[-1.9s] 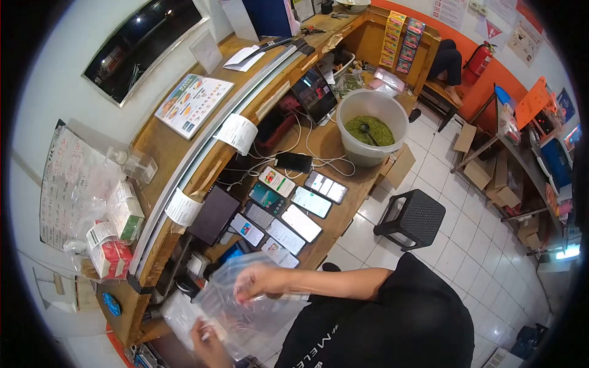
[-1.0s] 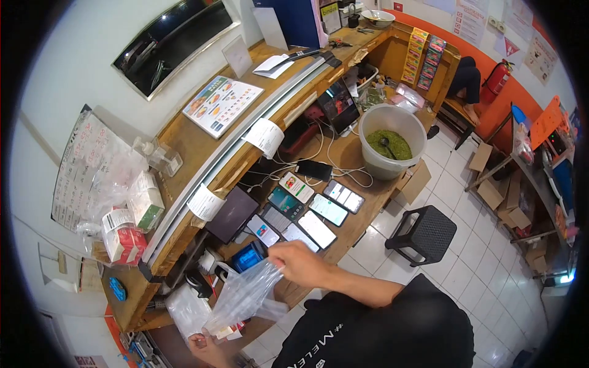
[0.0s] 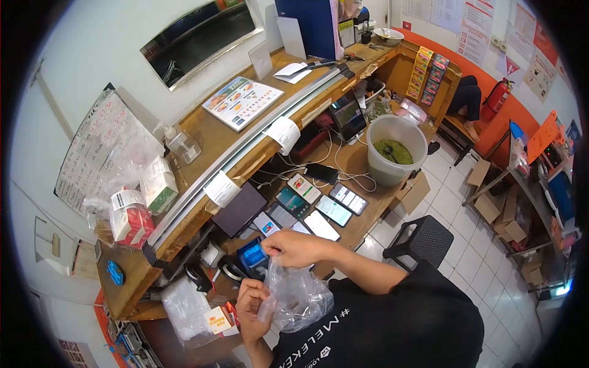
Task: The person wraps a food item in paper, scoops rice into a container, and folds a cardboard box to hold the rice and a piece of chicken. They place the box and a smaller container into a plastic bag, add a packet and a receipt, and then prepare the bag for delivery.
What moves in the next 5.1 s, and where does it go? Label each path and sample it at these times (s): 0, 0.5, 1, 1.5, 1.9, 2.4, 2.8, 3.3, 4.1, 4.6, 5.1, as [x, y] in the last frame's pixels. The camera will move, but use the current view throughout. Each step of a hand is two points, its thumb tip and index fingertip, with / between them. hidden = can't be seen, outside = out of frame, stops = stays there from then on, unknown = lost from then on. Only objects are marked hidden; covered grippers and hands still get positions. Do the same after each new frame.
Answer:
clear plastic carrier bag: [296, 296] [270, 283] [249, 293] [215, 330] [202, 356] outside [202, 363] [199, 362] [195, 358] stops
red and green cardboard meal box: [229, 319] [229, 319] [229, 319] [229, 319] [229, 319] [229, 319] [229, 319] [229, 319] [223, 318] [157, 332] [211, 346]
small white box with yellow lettering: [218, 319] [218, 319] [218, 319] [218, 319] [218, 319] [218, 319] [218, 319] [209, 309] [207, 298] stops
left hand: [276, 299]/[266, 294] [231, 304]/[217, 297] [231, 302]/[214, 282] [200, 366]/[195, 359] outside/[185, 367] outside outside/[180, 365] outside/[180, 363] outside/[176, 360] [192, 361]/[174, 351] outside/[179, 357]
right hand: [276, 259]/[282, 252] [291, 231]/[293, 228] [234, 254]/[232, 249] [231, 324]/[224, 308] [213, 357]/[209, 350] outside [213, 337]/[192, 323] [213, 322]/[196, 306] [224, 333]/[203, 319] [164, 352]/[139, 328] [217, 353]/[199, 345]

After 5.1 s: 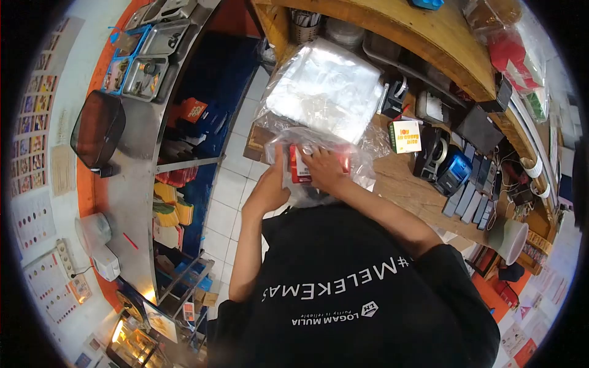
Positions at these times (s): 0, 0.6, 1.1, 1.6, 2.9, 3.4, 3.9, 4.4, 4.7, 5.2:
clear plastic carrier bag: [320, 172] [318, 172] [315, 176] [322, 171] [311, 158] [306, 157] [305, 159] [314, 173] [316, 179] [318, 162]
small white box with yellow lettering: [406, 136] [406, 136] [406, 136] [400, 136] [317, 162] [317, 162] [317, 162] [319, 171] [313, 175] [319, 176]
white paper receipt: [369, 189] [367, 190] [320, 179] [322, 170] hidden hidden hidden hidden hidden hidden
left hand: [281, 189]/[274, 145] [276, 193]/[265, 149] [284, 193]/[274, 148] [286, 195]/[275, 148] [282, 196]/[263, 150] [284, 192]/[262, 149] [279, 186]/[262, 146] [259, 179]/[260, 172] [280, 181]/[273, 154] [320, 175]/[301, 132]
right hand: [314, 179]/[306, 148] [377, 202]/[376, 193] [332, 171]/[329, 158] [391, 151]/[385, 127] [378, 36]/[379, 36] [392, 35]/[397, 31] [377, 88]/[373, 84] [383, 175]/[382, 167] [374, 191]/[372, 178] [319, 174]/[315, 151]

